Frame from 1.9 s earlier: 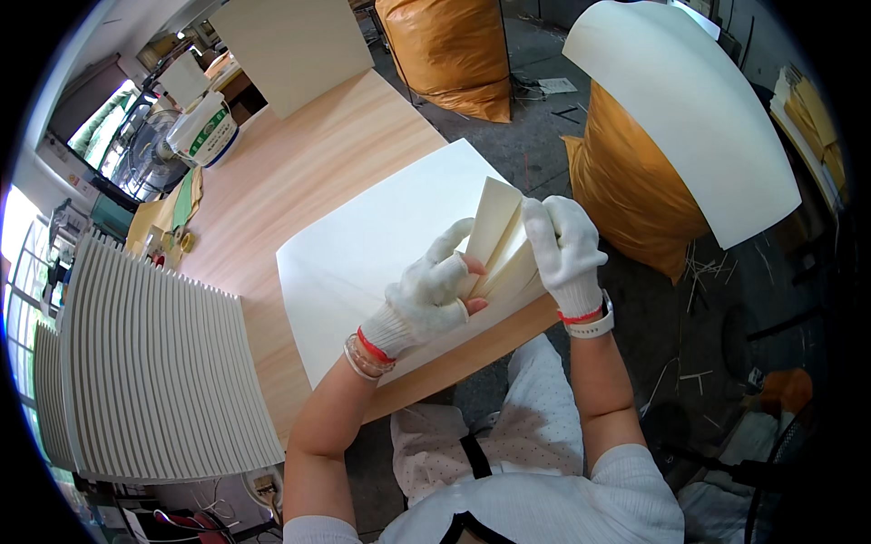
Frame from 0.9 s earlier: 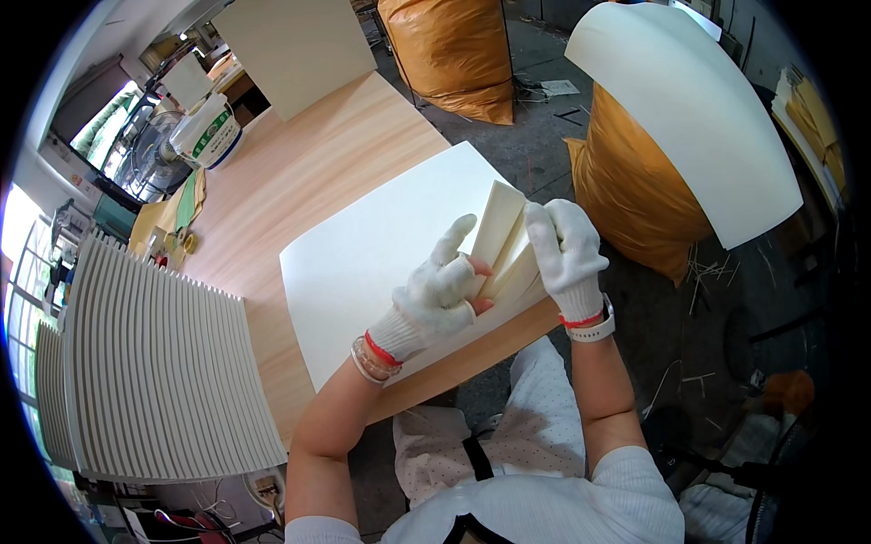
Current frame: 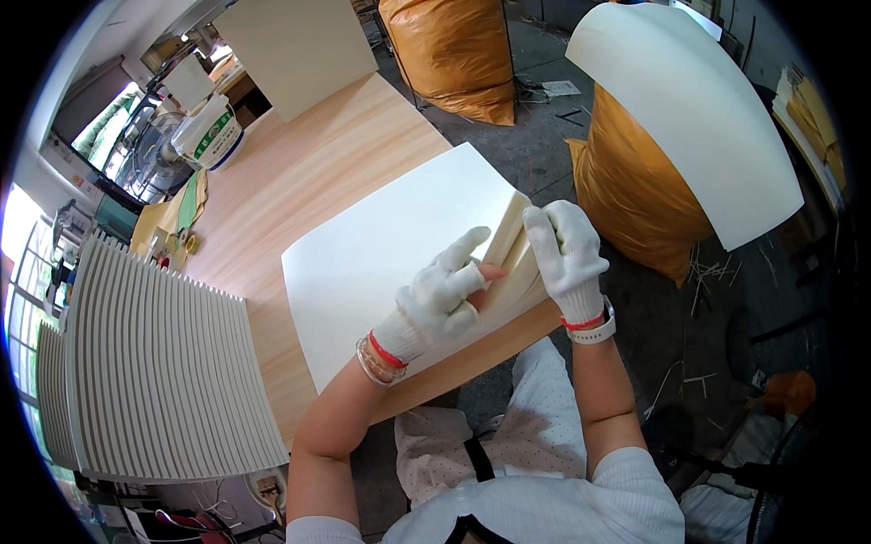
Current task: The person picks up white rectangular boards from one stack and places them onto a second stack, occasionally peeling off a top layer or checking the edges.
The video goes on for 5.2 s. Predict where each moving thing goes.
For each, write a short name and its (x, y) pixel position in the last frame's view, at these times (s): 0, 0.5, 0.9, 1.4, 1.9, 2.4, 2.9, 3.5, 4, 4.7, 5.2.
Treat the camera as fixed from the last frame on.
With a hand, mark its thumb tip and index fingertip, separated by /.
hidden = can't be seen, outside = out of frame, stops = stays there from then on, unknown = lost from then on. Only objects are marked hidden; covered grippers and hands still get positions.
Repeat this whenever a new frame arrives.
batch of white paper sheets: (407, 256) (408, 255) (408, 255) (411, 255) (408, 255) (278, 219) (79, 190) hidden (81, 351) (83, 357) (70, 330)
left hand: (473, 301)/(492, 275) (473, 303)/(492, 278) (479, 300)/(486, 273) (482, 303)/(486, 277) (508, 293)/(506, 255) (244, 282)/(205, 249) unknown
right hand: (533, 219)/(535, 224) (533, 218)/(535, 223) (534, 217)/(536, 225) (537, 222)/(533, 218) (513, 293)/(507, 276) (356, 392)/(340, 375) (262, 368)/(242, 312) (45, 323)/(43, 296) (84, 420)/(80, 365) (100, 431)/(85, 389) (552, 244)/(556, 226)

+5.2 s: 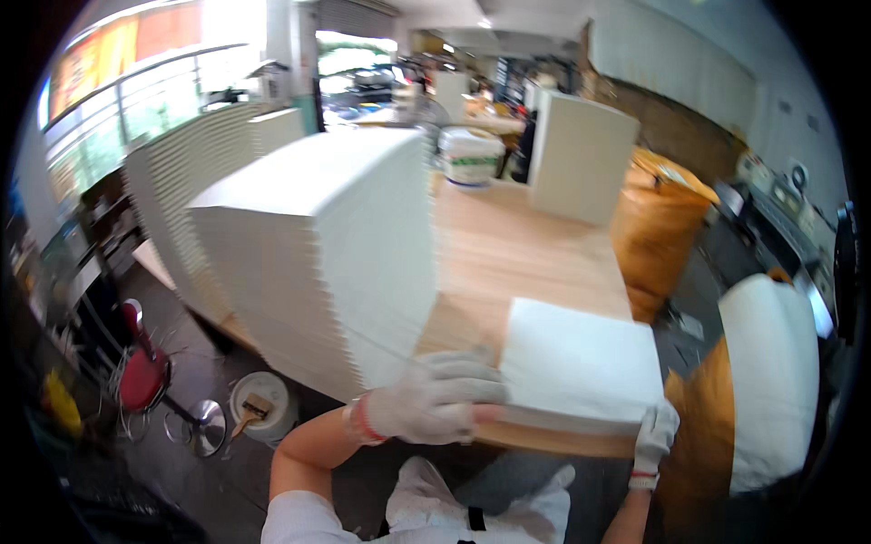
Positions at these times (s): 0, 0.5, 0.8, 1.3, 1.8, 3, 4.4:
batch of white paper sheets: (578, 359) (612, 356) (625, 355) stops
left hand: (483, 411)/(485, 406) (603, 408)/(605, 406) (601, 408)/(602, 403) (601, 412)/(613, 396) (601, 410)/(622, 396) (604, 412)/(620, 402) (601, 408)/(616, 401)
right hand: (647, 408)/(654, 400) (644, 389)/(654, 400) (651, 383)/(655, 382) (657, 384)/(658, 380) (656, 386)/(658, 381) (656, 383)/(655, 389) (659, 383)/(657, 388)

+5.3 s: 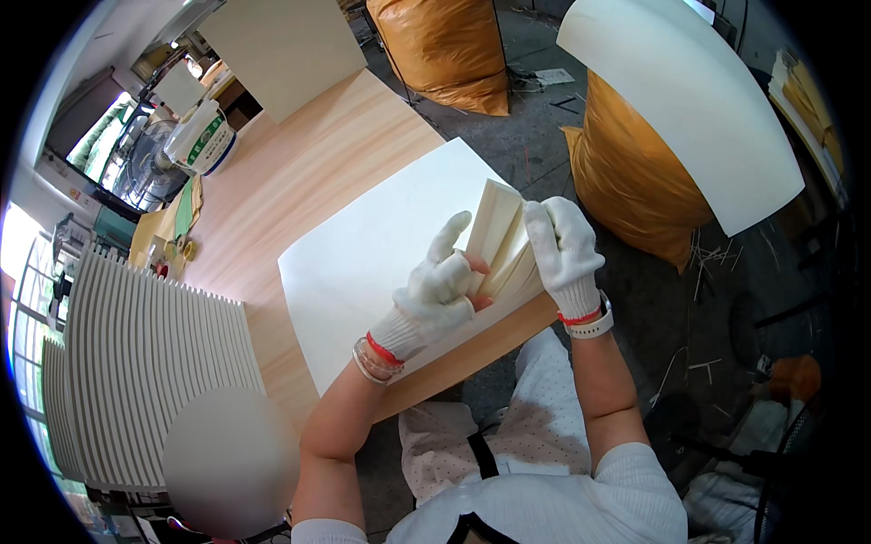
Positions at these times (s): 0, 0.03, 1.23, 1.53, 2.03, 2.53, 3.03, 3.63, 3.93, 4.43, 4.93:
batch of white paper sheets: (403, 253) (403, 254) (174, 252) (52, 232) hidden (85, 363) (83, 369) (68, 347) stops
batch of white paper sheets: hidden hidden (278, 443) (278, 443) (278, 443) (278, 443) (278, 443) (278, 443) (278, 443) (387, 274) (402, 260)
left hand: (479, 297)/(479, 274) (477, 297)/(481, 272) (123, 299)/(111, 289) unknown
right hand: (528, 217)/(526, 215) (530, 218)/(528, 215) (355, 399)/(338, 383) (271, 378)/(255, 320) (36, 318)/(40, 290) (72, 407)/(78, 368) (101, 439)/(90, 420) (179, 387)/(168, 370) (515, 236)/(512, 226) (522, 243)/(547, 244) (520, 222)/(514, 200)

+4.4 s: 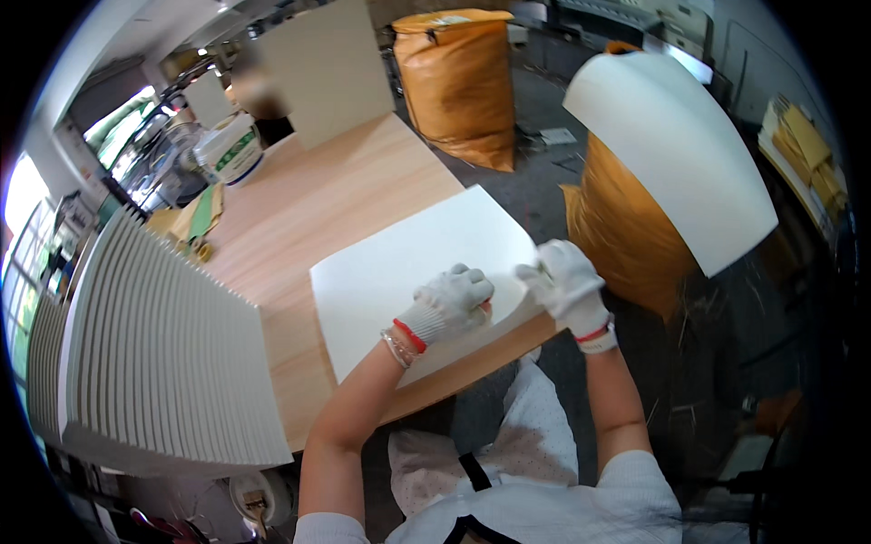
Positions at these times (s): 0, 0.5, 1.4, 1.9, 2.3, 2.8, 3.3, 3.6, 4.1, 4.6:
batch of white paper sheets: (425, 275) (442, 261) stops
left hand: (482, 305)/(482, 301) (481, 314)/(474, 303) (485, 317)/(496, 290) (491, 316)/(497, 284) (492, 313)/(496, 286) (494, 317)/(491, 290) (489, 317)/(495, 288) (488, 313)/(499, 282) (492, 315)/(492, 288) (485, 313)/(495, 290)
right hand: (527, 268)/(546, 271) (526, 251)/(523, 233) (532, 250)/(530, 239) (530, 250)/(528, 238) (530, 246)/(527, 242) (529, 246)/(529, 245) (530, 244)/(531, 248) stops

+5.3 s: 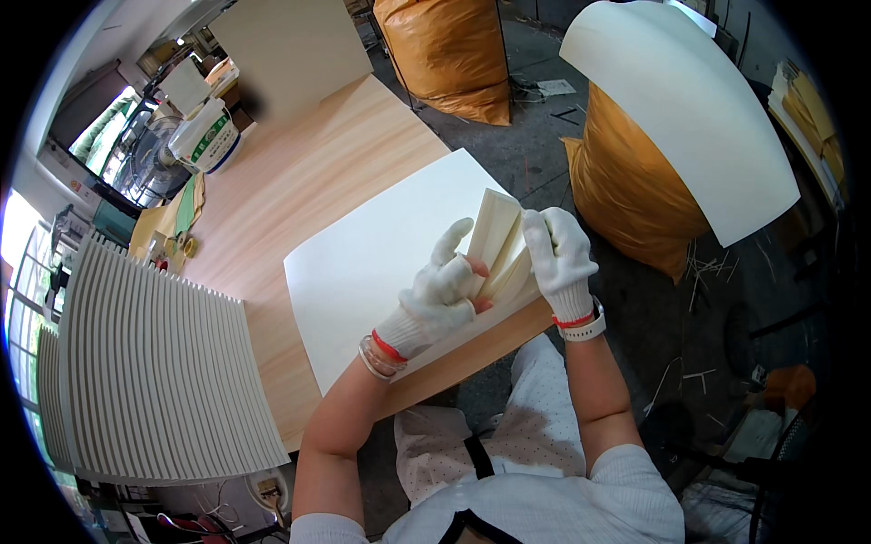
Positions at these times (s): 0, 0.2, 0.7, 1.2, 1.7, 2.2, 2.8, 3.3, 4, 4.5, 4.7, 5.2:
batch of white paper sheets: (408, 262) (404, 260) (360, 234) (102, 217) hidden (86, 335) (81, 338) (80, 339) (63, 336) stops
batch of white paper sheets: hidden hidden hidden (312, 398) (312, 398) (312, 398) (312, 398) (312, 398) (312, 398) (402, 266) (404, 258) (405, 259)
left hand: (481, 303)/(483, 273) (477, 296)/(486, 255) (371, 264)/(369, 221) (51, 289)/(28, 277) unknown
right hand: (527, 220)/(529, 228) (519, 263)/(518, 248) (381, 376)/(363, 354) (316, 391)/(298, 348) (36, 262)/(42, 237) (69, 349)/(87, 320) (81, 425)/(76, 374) (85, 432)/(72, 394) (558, 242)/(565, 242) (505, 234)/(528, 241) (514, 230)/(516, 220) (523, 227)/(522, 224)

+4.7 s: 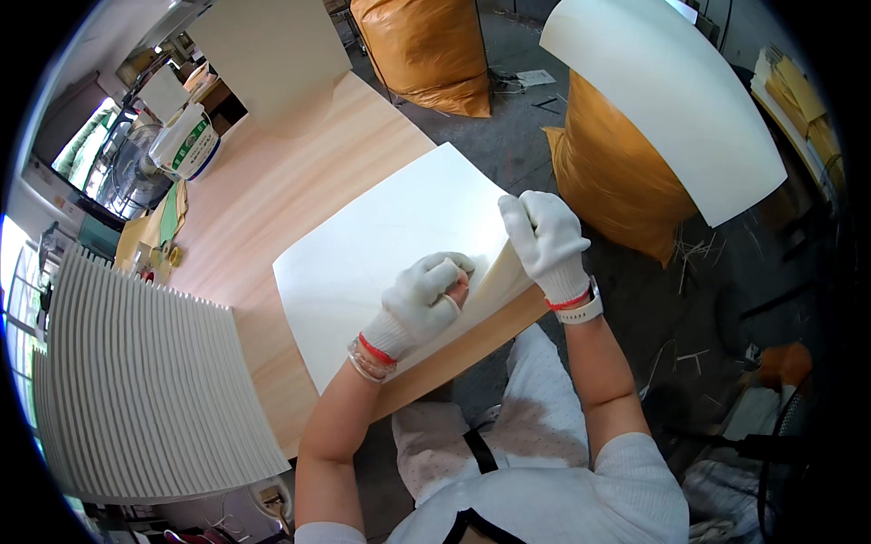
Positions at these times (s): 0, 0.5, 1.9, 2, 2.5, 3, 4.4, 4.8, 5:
left hand: (459, 294)/(456, 289) (466, 305)/(461, 269) (460, 292)/(473, 266) (460, 294)/(474, 271) (462, 295)/(479, 263) (472, 301)/(466, 276) (456, 290)/(478, 270) (467, 295)/(478, 264) (471, 295)/(476, 253)
right hand: (504, 219)/(506, 209) (513, 216)/(512, 213) (508, 215)/(510, 214) (508, 214)/(513, 217) (507, 214)/(513, 220) (509, 217)/(511, 216) (512, 212)/(518, 221) (525, 217)/(526, 214) (506, 262)/(498, 242)

